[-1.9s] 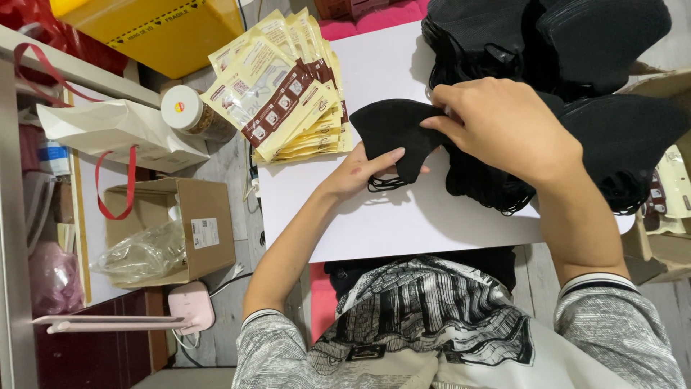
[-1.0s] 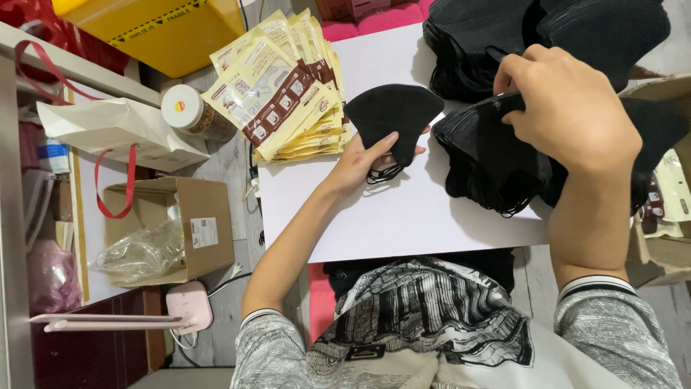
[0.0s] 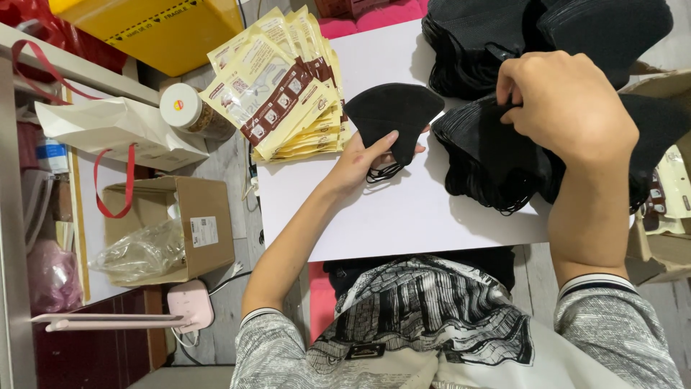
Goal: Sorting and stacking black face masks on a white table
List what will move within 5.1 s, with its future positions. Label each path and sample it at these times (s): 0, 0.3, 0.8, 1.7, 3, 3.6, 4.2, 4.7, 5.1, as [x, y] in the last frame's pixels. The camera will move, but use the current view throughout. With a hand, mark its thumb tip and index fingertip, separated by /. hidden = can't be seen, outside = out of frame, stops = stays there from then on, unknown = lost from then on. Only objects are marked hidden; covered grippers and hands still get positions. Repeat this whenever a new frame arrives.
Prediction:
black face mask: [496, 139] [496, 139] [496, 139] [500, 139] [504, 136] [502, 135] [499, 130] [495, 127] [492, 124]
right hand: [517, 124]/[509, 106] [516, 120]/[511, 105] [515, 114]/[508, 105] [516, 110]/[522, 104] [505, 107]/[511, 94] [506, 105]/[508, 92] [501, 93]/[504, 88] [497, 88]/[506, 75] [496, 87]/[507, 75]

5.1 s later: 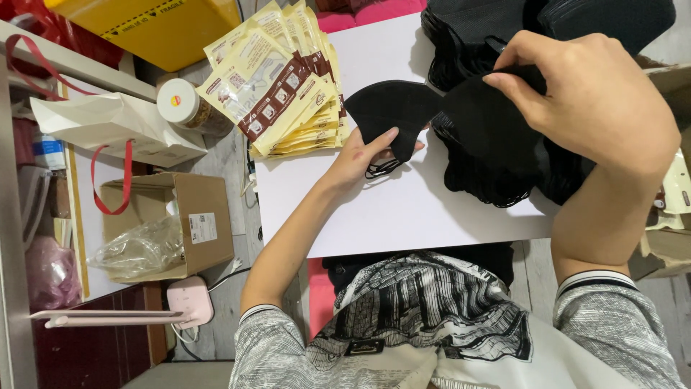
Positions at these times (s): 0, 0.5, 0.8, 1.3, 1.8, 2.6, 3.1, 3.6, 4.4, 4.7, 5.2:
small stack of black face masks: [394, 111] [390, 112] [384, 110] [377, 108] [389, 111] [384, 107] [392, 122] [394, 126] [396, 149] stops
black face mask: [492, 119] [479, 121] [466, 126] [450, 134] [415, 172] [392, 145] [395, 131] [395, 129] hidden hidden hidden
left hand: [397, 129]/[411, 123] [398, 129]/[411, 125] [398, 129]/[411, 131] [394, 132]/[399, 122] [396, 136]/[400, 120] [396, 141]/[403, 119] [390, 145]/[405, 121] [384, 148]/[410, 123] [377, 142]/[395, 138] [379, 132]/[399, 103] [386, 136]/[404, 109]
right hand: [496, 82]/[508, 69] [483, 85]/[495, 72] [471, 93]/[483, 76] [455, 99]/[456, 89] [437, 152]/[416, 145] [413, 126]/[433, 120] [419, 112]/[434, 106] [418, 110]/[434, 91] [412, 132]/[419, 124] stops

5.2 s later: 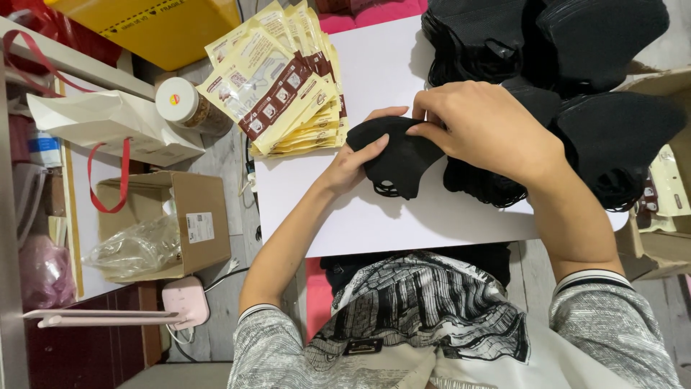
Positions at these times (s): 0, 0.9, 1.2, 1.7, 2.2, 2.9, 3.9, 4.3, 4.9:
small stack of black face masks: [397, 151] [395, 149] [394, 147] [393, 134] [398, 122] [399, 119] [399, 107] [390, 100] [391, 101]
left hand: [387, 137]/[405, 111] [381, 126]/[399, 116] [375, 121]/[395, 116] [384, 142]/[399, 131] [400, 146]/[422, 129] [398, 137]/[425, 132] [397, 132]/[420, 124] [393, 123]/[410, 113] [393, 123]/[411, 113]
right hand: [414, 131]/[424, 124] [412, 131]/[430, 120] [417, 134]/[436, 126] [420, 120]/[437, 113] [428, 111]/[444, 100] [436, 112]/[449, 101] [461, 109]/[473, 97] [503, 110]/[507, 87] [514, 112]/[513, 83]

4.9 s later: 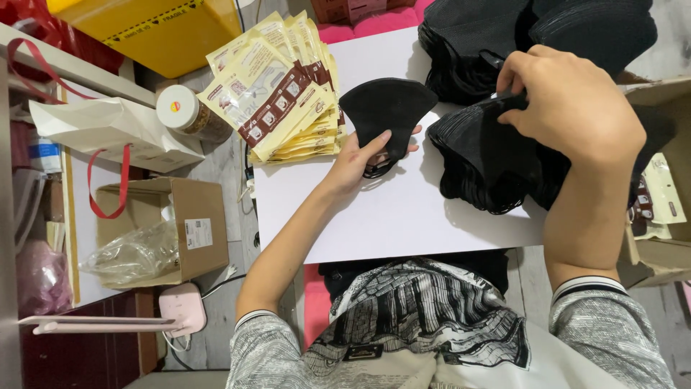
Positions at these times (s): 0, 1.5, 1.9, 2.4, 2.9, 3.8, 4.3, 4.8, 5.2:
black face mask: [490, 140] [490, 140] [490, 140] [490, 140] [495, 139] [499, 124] [489, 110] [461, 120] [438, 158]
left hand: [390, 132]/[409, 123] [390, 132]/[409, 125] [391, 133]/[409, 124] [392, 132]/[408, 124] [388, 132]/[406, 120] [389, 133]/[407, 122] [389, 135]/[408, 125] [392, 136]/[405, 136] [390, 138]/[394, 134]
right hand: [509, 122]/[507, 94] [506, 120]/[507, 106] [507, 116]/[507, 102] [509, 110]/[513, 103] [511, 109]/[517, 105] [514, 82]/[520, 77] [508, 65]/[523, 60] [487, 83]/[486, 70] [465, 131]/[451, 125]

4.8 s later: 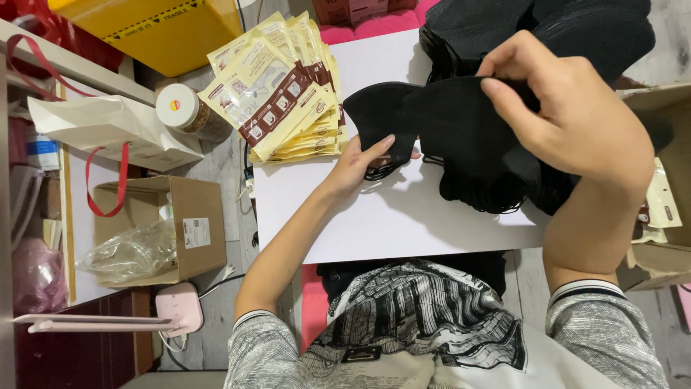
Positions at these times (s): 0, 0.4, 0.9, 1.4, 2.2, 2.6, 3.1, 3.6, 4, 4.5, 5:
small stack of black face masks: [381, 112] [390, 111] [393, 115] [391, 116] [387, 114] [389, 114] [389, 125] [391, 128] [392, 129] [390, 130] [393, 140]
black face mask: [466, 122] [443, 160] [416, 182] [405, 174] [395, 151] [396, 135] [393, 131] [394, 132] [394, 132] [391, 132] hidden
left hand: [394, 138]/[406, 138] [392, 140]/[395, 135] [393, 141]/[401, 136] [394, 142]/[401, 139] [398, 146]/[409, 130] [398, 151]/[412, 130] [394, 159]/[414, 129] [367, 173]/[415, 128] [389, 160]/[416, 135] [394, 164]/[415, 128] [324, 136]/[391, 123]
right hand: [490, 86]/[489, 74] [468, 134]/[453, 128] [433, 163]/[432, 154] [431, 160]/[417, 150] [424, 136]/[424, 131] [421, 118]/[434, 113] [416, 108]/[430, 103] [419, 108]/[433, 99] [420, 108]/[439, 103] [414, 108]/[416, 86] [408, 116]/[408, 96]

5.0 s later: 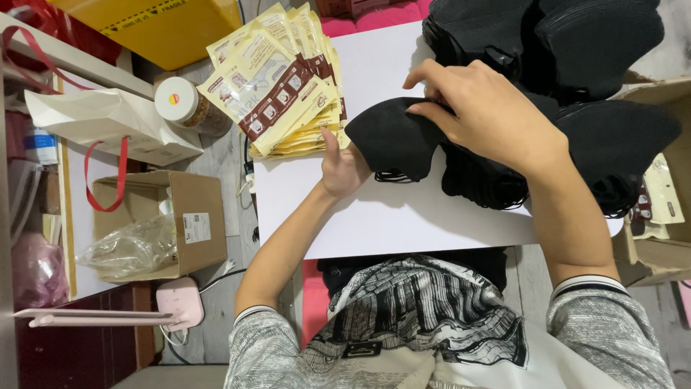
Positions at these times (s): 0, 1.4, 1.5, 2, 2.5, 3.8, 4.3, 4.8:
small stack of black face masks: [395, 134] [389, 150] [389, 151] [390, 129] [396, 124] [393, 108] [388, 106] [388, 105]
left hand: [325, 130]/[392, 117] [372, 124]/[388, 96] [368, 132]/[396, 111] [398, 155]/[419, 136] [400, 151]/[420, 130] [394, 131]/[414, 120] [390, 126]/[408, 116] [390, 126]/[408, 115]
right hand: [411, 109]/[411, 89] [412, 137]/[430, 124] [412, 138]/[430, 127] [422, 118]/[443, 108] [428, 113]/[447, 101] [474, 123]/[481, 99] [491, 127]/[487, 103] [505, 121]/[497, 95]

